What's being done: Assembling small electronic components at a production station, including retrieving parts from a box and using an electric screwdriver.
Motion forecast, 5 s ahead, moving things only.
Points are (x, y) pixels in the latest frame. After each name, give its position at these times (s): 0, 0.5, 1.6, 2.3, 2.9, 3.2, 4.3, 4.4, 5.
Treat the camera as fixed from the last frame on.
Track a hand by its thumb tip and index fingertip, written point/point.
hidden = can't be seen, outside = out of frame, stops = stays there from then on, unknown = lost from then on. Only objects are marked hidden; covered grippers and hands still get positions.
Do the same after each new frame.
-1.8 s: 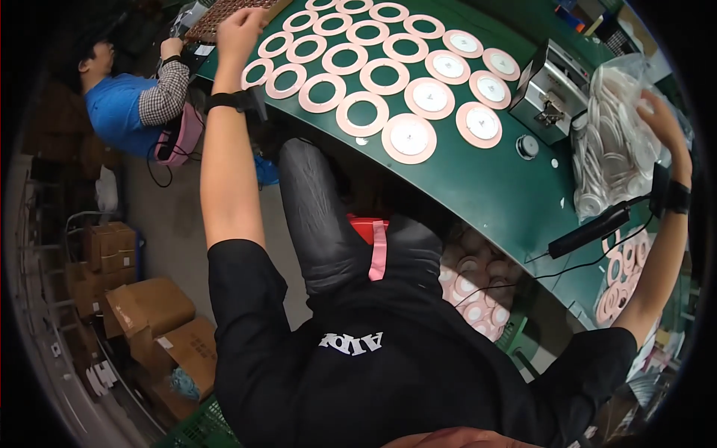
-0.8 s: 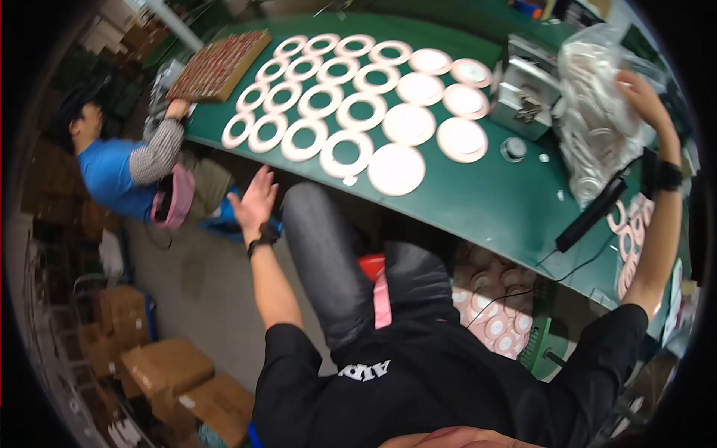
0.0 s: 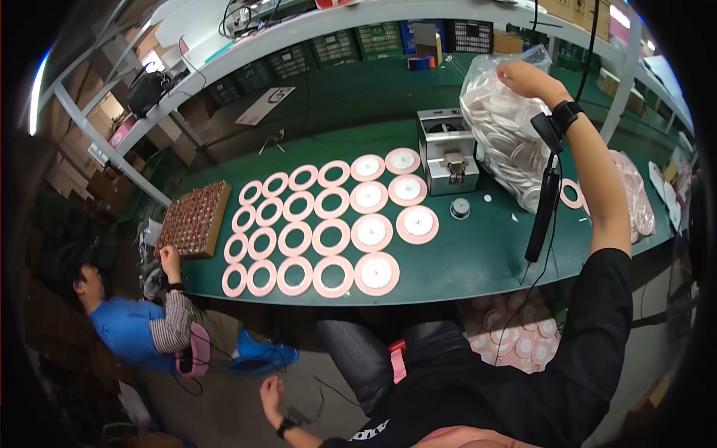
white plastic disc: hidden hidden hidden hidden (326, 267) (329, 281) (334, 278) stops
left hand: (274, 377)/(277, 377) (315, 329)/(313, 317) (386, 291)/(389, 278) (357, 273)/(350, 249) (324, 273)/(317, 261) (331, 294)/(326, 283) (345, 293)/(329, 278) (345, 292)/(328, 277) (349, 289)/(327, 269)
right hand: (500, 82)/(502, 76) (506, 128)/(489, 86) (488, 105)/(475, 88) (436, 167)/(433, 137) (344, 246)/(342, 236) (346, 254)/(341, 236) (343, 252)/(337, 231) (344, 249)/(341, 228) (337, 253)/(349, 234)

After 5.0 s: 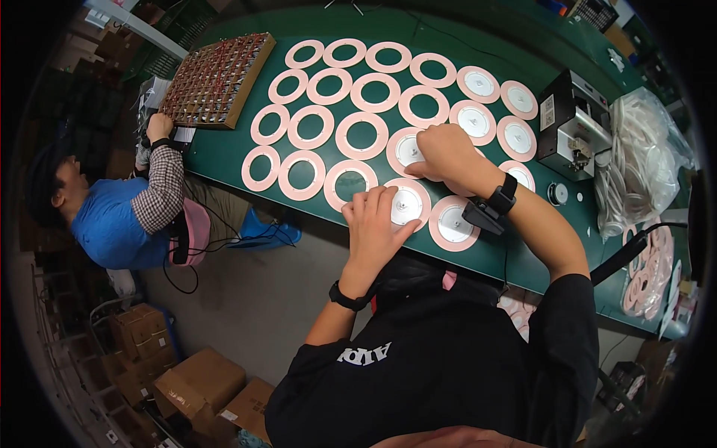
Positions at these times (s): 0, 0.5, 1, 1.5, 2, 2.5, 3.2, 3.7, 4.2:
left hand: (414, 223)/(397, 192) (418, 218)/(390, 182) (419, 221)/(394, 188) (424, 216)/(393, 179) (427, 211)/(395, 167) (426, 203)/(399, 167) unknown
right hand: (412, 173)/(434, 154) (415, 173)/(435, 158) (419, 169)/(416, 143) (409, 167)/(410, 141) (404, 164)/(409, 133) (397, 149)/(416, 126) (420, 174)/(414, 136) stops

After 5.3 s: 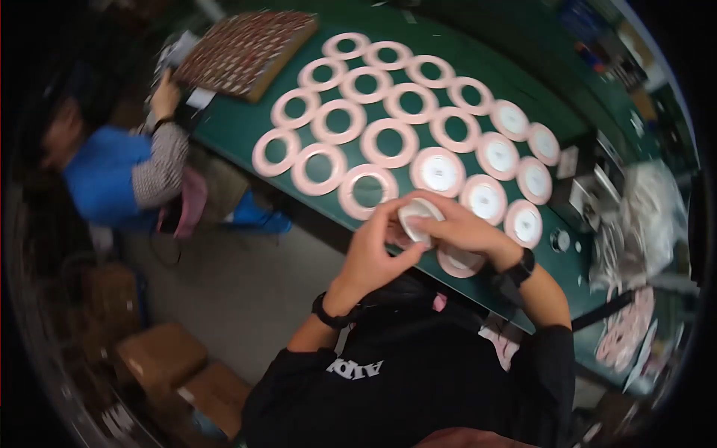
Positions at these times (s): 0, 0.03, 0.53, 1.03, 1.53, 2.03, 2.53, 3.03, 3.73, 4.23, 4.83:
white plastic disc: (414, 223) (407, 230) (350, 202) (353, 195) (354, 195) (353, 194) (354, 192) (341, 196) stops
white plastic disc: (426, 213) (419, 216) (368, 147) (363, 143) (365, 144) (365, 145) (363, 147) (371, 148) stops
clear plastic bag of white discs: (641, 222) (641, 222) (641, 222) (641, 222) (641, 222) (641, 222) (641, 222) (641, 222) (631, 202) stops
left hand: (412, 240)/(398, 205) (415, 246)/(403, 210) (348, 209)/(336, 189) (367, 212)/(340, 181) (366, 211)/(340, 180) (369, 204)/(335, 190) (379, 201)/(349, 166) (338, 190)/(322, 171) (350, 179)/(340, 174) (368, 186)/(358, 184) (361, 201)/(353, 201)
right hand: (400, 229)/(387, 207) (405, 221)/(393, 209) (366, 129)/(366, 125) (364, 163)/(358, 130) (365, 164)/(364, 133) (357, 160)/(370, 132) (372, 163)/(368, 144) (522, 201)/(523, 193) (639, 183)/(641, 174) (614, 201)/(631, 167) (627, 193)/(625, 160)

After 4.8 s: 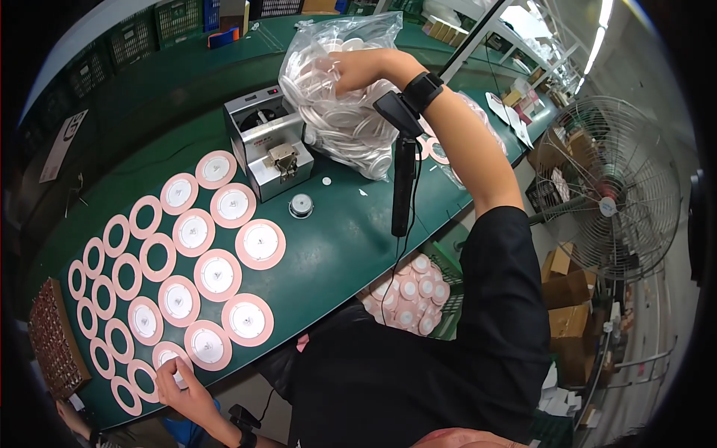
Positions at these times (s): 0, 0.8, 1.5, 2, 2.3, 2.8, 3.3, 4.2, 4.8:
white plastic disc: hidden hidden hidden hidden hidden (153, 207) (141, 261) (155, 257) (148, 257)
white plastic disc: hidden hidden hidden hidden hidden (154, 193) (142, 256) (150, 260) (126, 278)
stack of white plastic discs: hidden hidden hidden (326, 27) (340, 17) (209, 140) (153, 200) (148, 190) (156, 211)
left hand: (175, 362)/(174, 366) (184, 353)/(184, 357) (192, 361)/(190, 364) (165, 328)/(159, 331) (173, 236)/(168, 241) (169, 186)/(159, 165) (140, 257)/(137, 252) (147, 257)/(145, 254) (126, 278)/(117, 270)
right hand: (331, 93)/(306, 74) (308, 94)/(288, 56) (309, 82)/(293, 53) (318, 40)/(321, 15) (333, 24)/(341, 7) (196, 148)/(185, 134) (138, 204)/(139, 203) (134, 202)/(140, 194) (144, 223)/(146, 214)

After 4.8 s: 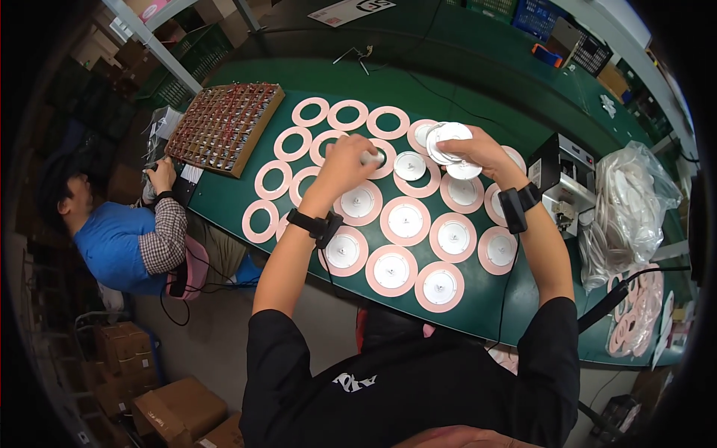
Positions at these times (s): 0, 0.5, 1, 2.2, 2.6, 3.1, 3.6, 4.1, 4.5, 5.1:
stack of white plastic discs: (451, 147) (448, 153) (506, 168) (554, 170) (554, 169) (555, 169) (558, 170) (565, 170) (558, 166) (429, 129)
left hand: (372, 158)/(369, 145) (377, 179)/(376, 148) (375, 176)/(381, 149) (411, 191)/(418, 159) (415, 190)/(417, 159) (416, 188)/(414, 157) (415, 179)/(420, 153) (423, 149)/(420, 125) (439, 137)/(430, 116) (358, 130)/(361, 123)
right hand: (438, 145)/(437, 138) (435, 151)/(434, 141) (502, 167)/(489, 141) (558, 166)/(539, 138) (556, 167)/(544, 134) (558, 167)/(545, 134) (561, 166)/(550, 135) (569, 167)/(560, 136) (558, 161)/(550, 133) (416, 118)/(413, 113)

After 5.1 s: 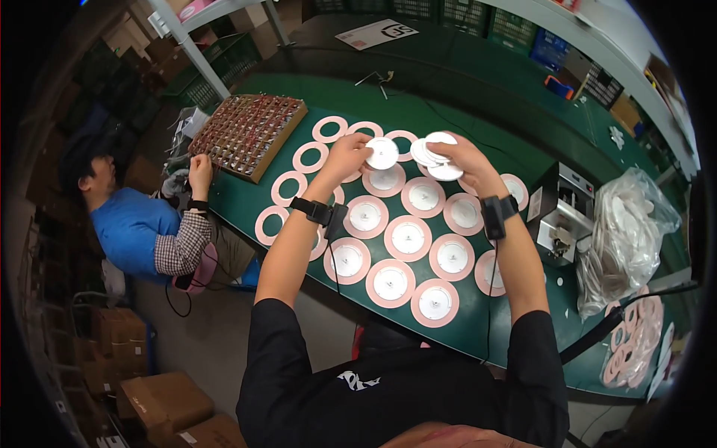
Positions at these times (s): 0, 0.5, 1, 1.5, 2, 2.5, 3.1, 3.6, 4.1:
white plastic disc: (381, 153) (342, 158) (348, 165) (353, 171) (346, 161) (346, 162) stops
stack of white plastic discs: (438, 153) (399, 131) (408, 133) (420, 122) hidden hidden hidden hidden hidden
left hand: (372, 150)/(375, 144) (336, 155)/(336, 148) (345, 169)/(343, 159) (354, 185)/(348, 164) (344, 153)/(339, 156) (346, 170)/(339, 151) (346, 182)/(349, 154) stops
right hand: (427, 143)/(424, 138) (402, 137)/(395, 128) (404, 139)/(405, 134) (405, 134)/(405, 121) (406, 158)/(405, 138) (403, 156)/(404, 138) (408, 156)/(405, 139) (406, 154)/(404, 138) (402, 155)/(401, 137)

